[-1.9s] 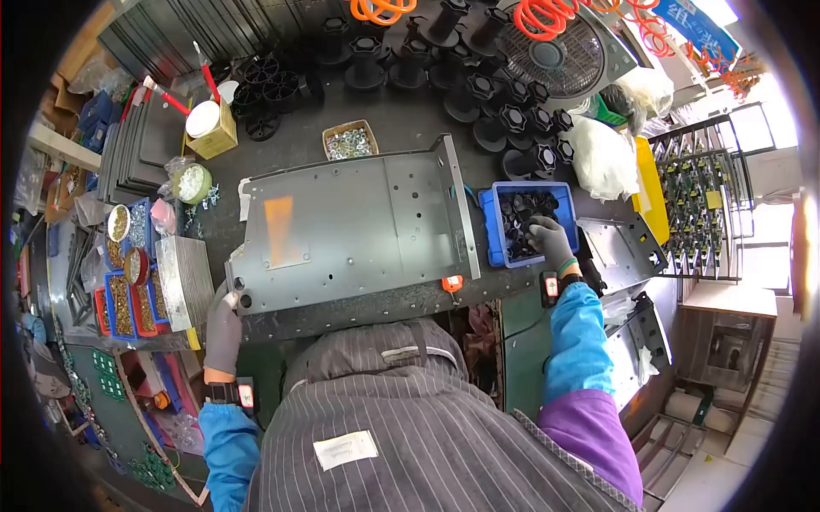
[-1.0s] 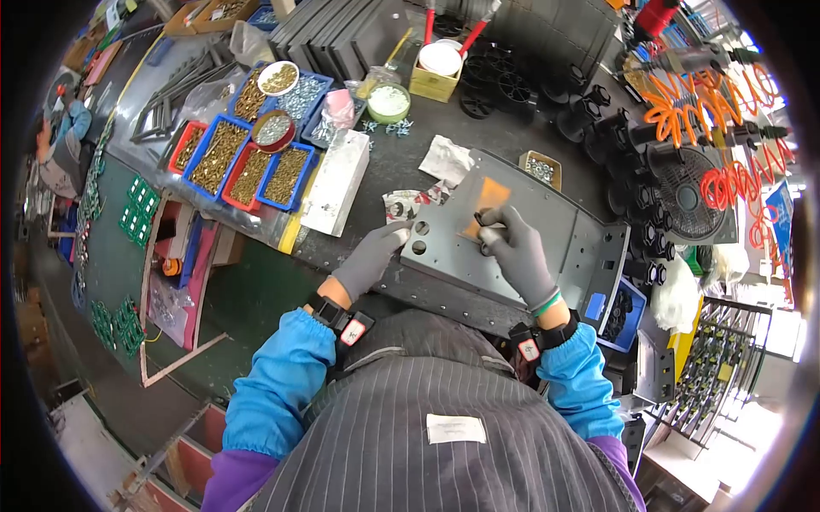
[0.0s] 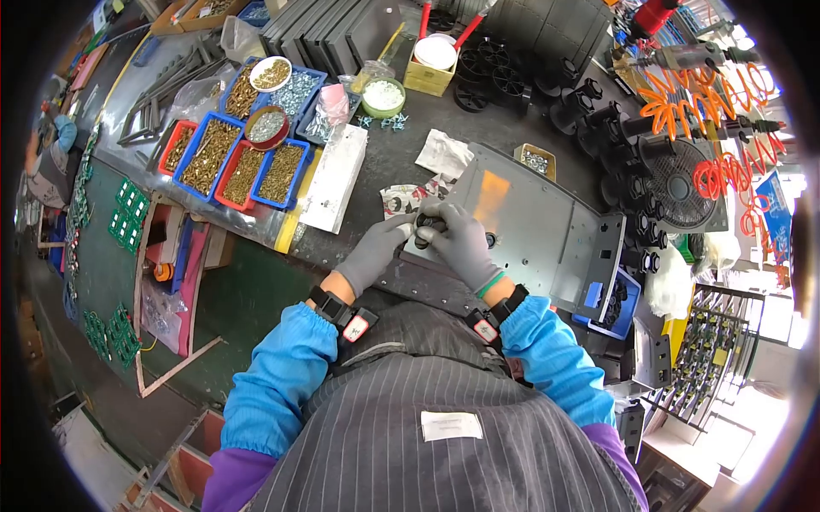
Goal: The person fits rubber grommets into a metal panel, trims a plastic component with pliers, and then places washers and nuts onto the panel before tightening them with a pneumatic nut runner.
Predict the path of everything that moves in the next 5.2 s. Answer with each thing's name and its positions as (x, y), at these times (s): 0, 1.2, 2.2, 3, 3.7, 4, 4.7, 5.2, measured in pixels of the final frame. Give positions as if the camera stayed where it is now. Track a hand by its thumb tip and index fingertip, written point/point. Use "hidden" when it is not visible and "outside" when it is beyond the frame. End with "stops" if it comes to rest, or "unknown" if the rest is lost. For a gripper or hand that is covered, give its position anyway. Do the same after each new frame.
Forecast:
grey metal panel: (516, 239) (531, 232) (518, 236) stops
black rubber grommet: (489, 239) hidden (427, 242) (423, 243) hidden hidden (424, 243) (424, 243)
left hand: (408, 229)/(418, 220) (414, 233)/(424, 224) (406, 238)/(414, 239) (407, 238)/(418, 239) (408, 236)/(417, 237) (419, 236)/(420, 252) (190, 159)/(191, 151) (214, 174)/(205, 164)
right hand: (423, 232)/(429, 214) (437, 217)/(435, 207) (425, 256)/(428, 236) (427, 247)/(427, 238) (437, 239)/(436, 226) (438, 251)/(434, 233) (557, 227)/(556, 209) (673, 119)/(670, 103)

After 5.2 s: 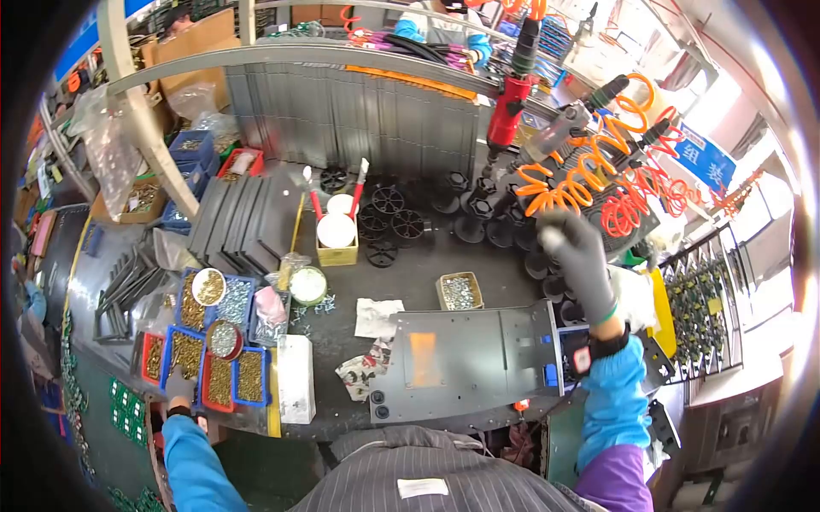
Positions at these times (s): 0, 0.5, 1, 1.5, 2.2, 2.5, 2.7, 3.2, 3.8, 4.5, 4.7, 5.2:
silver pneumatic screwdriver: (561, 128) (551, 137) (603, 180) (633, 338) (630, 376) (640, 377) (654, 375) (654, 377) (608, 373) (586, 376) (585, 376) (578, 377)
small brass screw: hidden hidden hidden hidden hidden hidden (545, 398) (586, 386) (569, 387) (549, 388) stops
left hand: (194, 380)/(183, 371) (184, 371)/(175, 360) (157, 313)/(157, 305) (169, 298)/(169, 293) (166, 305)/(170, 294) (491, 388)/(491, 391) (542, 391)/(543, 396) (583, 382)/(579, 383) (524, 391)/(507, 371) (486, 415)/(494, 369) stops
right hand: (545, 238)/(540, 219) (547, 143)/(542, 139) (622, 180)/(612, 168) (659, 329)/(660, 292) (657, 374)/(664, 343) (658, 375)/(664, 350) (661, 378)/(667, 354) (660, 372)/(662, 357) (616, 363)/(613, 357) (594, 366)/(592, 362) stops

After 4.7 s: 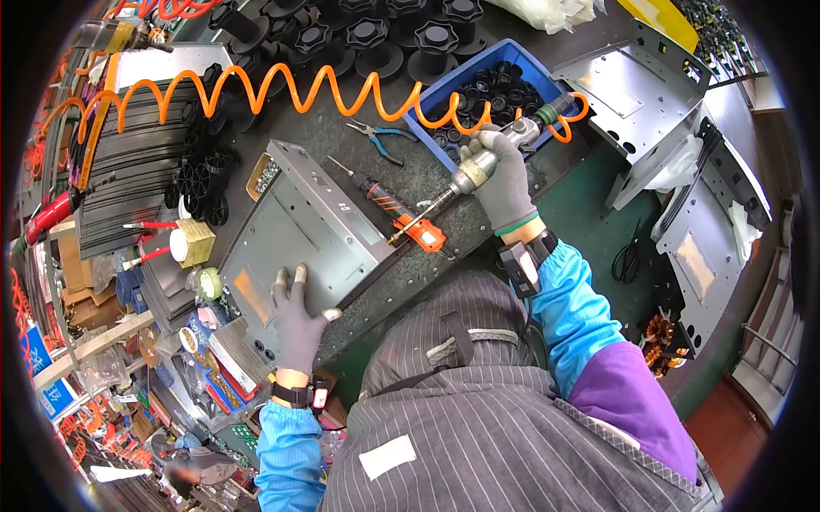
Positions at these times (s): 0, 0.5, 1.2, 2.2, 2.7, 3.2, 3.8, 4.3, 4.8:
silver pneumatic screwdriver: (488, 160) (483, 164) (264, 21) hidden hidden hidden hidden (55, 173) (55, 173)
left hand: (336, 316)/(299, 267) (333, 315)/(299, 267) (328, 319)/(287, 279) (335, 430)/(326, 427) (359, 432)/(351, 429) (361, 426)/(354, 422) (326, 396)/(319, 386) (312, 351)/(315, 338) (323, 376)/(327, 360)
right hand: (485, 137)/(483, 130) (478, 141)/(477, 135) (75, 135)/(97, 94) (210, 465)/(210, 465) (235, 494)/(232, 493) (250, 511)/(242, 510) (165, 241)/(152, 228) (245, 190)/(237, 166) (254, 227)/(256, 212)

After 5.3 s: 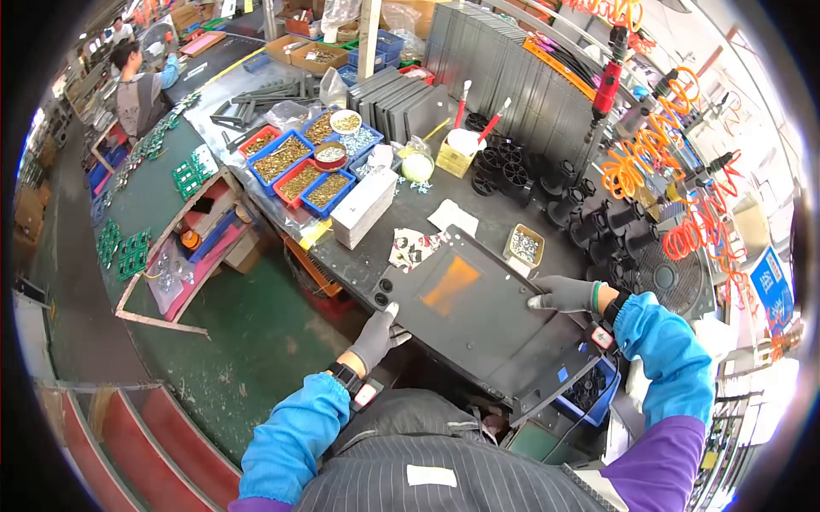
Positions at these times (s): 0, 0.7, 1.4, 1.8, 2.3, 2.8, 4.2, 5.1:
grey metal panel: (484, 320) (399, 333) (477, 268) (489, 236) (455, 227) (440, 239) stops
black plastic spool with knob: hidden hidden hidden hidden hidden hidden (613, 335) (473, 225)
left hand: (394, 306)/(402, 309) (312, 324)/(321, 309) (389, 323)/(413, 325) (403, 212)/(410, 219) (397, 165)/(400, 172) (389, 175)/(396, 172) (469, 244)/(477, 219) (493, 233)/(480, 210)
right hand: (530, 305)/(529, 297) (458, 335)/(457, 325) (517, 307)/(520, 288) (564, 294)/(559, 279) (482, 281)/(480, 276) (462, 297)/(453, 294) (614, 340)/(629, 329) (509, 246)/(480, 245)

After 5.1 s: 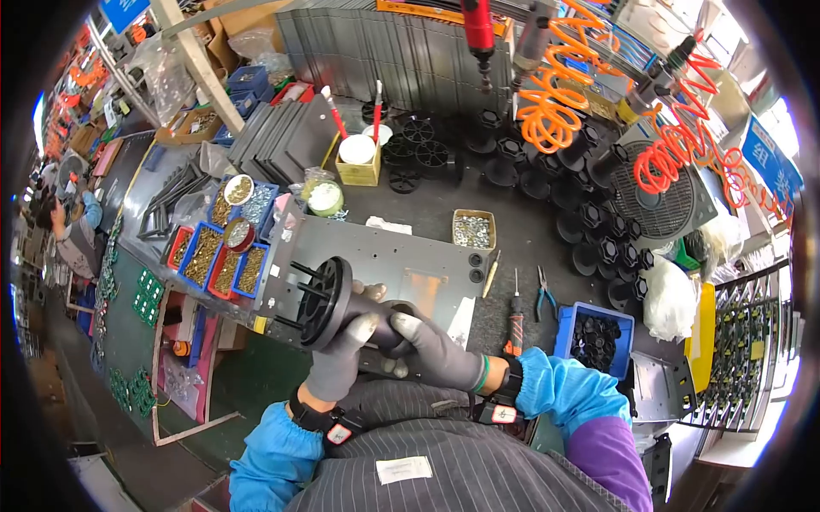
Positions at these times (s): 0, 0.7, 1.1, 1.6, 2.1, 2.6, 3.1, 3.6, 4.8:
black plastic spool with knob: (348, 311) (275, 348) (291, 330) (315, 327) (299, 354) (297, 362) (310, 386) (311, 386) (348, 374)
black spoked plastic wheel: hidden (459, 162) (457, 151) (365, 244) (318, 328) (314, 328) (312, 374) (320, 370) (355, 357)
left hand: (368, 321)/(354, 283) (296, 356)/(294, 330) (316, 343)/(310, 316) (333, 344)/(315, 306) (324, 366)/(303, 328) (323, 379)/(308, 335) (311, 397)/(333, 356) (314, 399)/(331, 352) (350, 397)/(347, 329)
right hand: (400, 318)/(378, 316) (455, 172)/(462, 167) (458, 166)/(459, 158) (403, 273)/(388, 264) (365, 345)/(343, 341) (363, 343)/(341, 340) (359, 357)/(337, 359) (358, 356)/(336, 357) (509, 283)/(516, 272)

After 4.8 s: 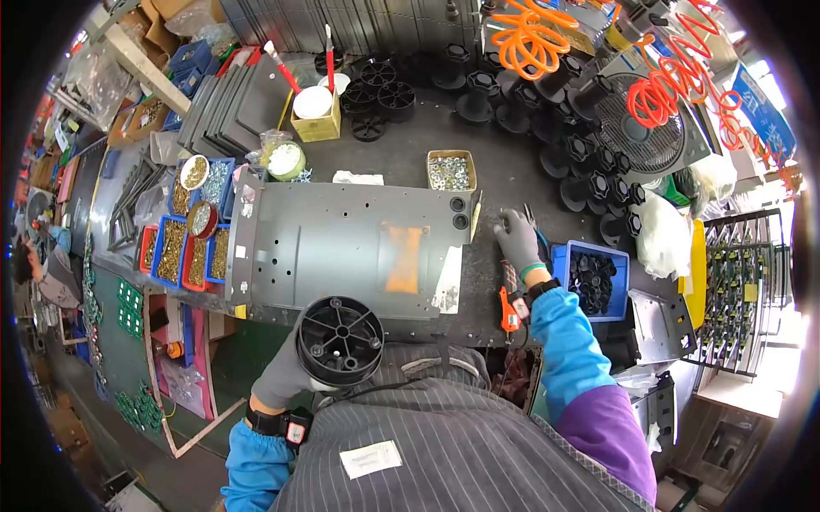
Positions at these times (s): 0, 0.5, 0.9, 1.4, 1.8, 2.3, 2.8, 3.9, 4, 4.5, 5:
black plastic spool with knob: (336, 357) (323, 344) (298, 322) (293, 336) (283, 340) (287, 345) (293, 340) (281, 344) (279, 347) (274, 366) (290, 373)
black spoked plastic wheel: (340, 337) (321, 324) (298, 303) (292, 317) (283, 324) (286, 326) (294, 322) (278, 322) (275, 322) (271, 334) (288, 339)
blue-handled pliers: (536, 230) (530, 229) (406, 261) (323, 288) (327, 314) (323, 311) (326, 311) (325, 301) (329, 295) (333, 323) (343, 329)
left hand: (342, 383)/(326, 304) (336, 363)/(316, 307) (327, 336)/(265, 273) (320, 346)/(257, 282) (309, 351)/(248, 293) (314, 351)/(259, 293) (321, 350)/(270, 292) (308, 344)/(250, 301) (305, 347)/(248, 300) (293, 373)/(258, 303) (305, 376)/(284, 314)
right hand: (497, 226)/(503, 214) (521, 241)/(543, 233) (434, 276)/(409, 234) (351, 318)/(307, 290) (379, 323)/(335, 303) (372, 320)/(345, 310) (367, 328)/(346, 314) (363, 325)/(346, 309) (367, 315)/(348, 303) (371, 331)/(344, 322) (375, 336)/(357, 329)

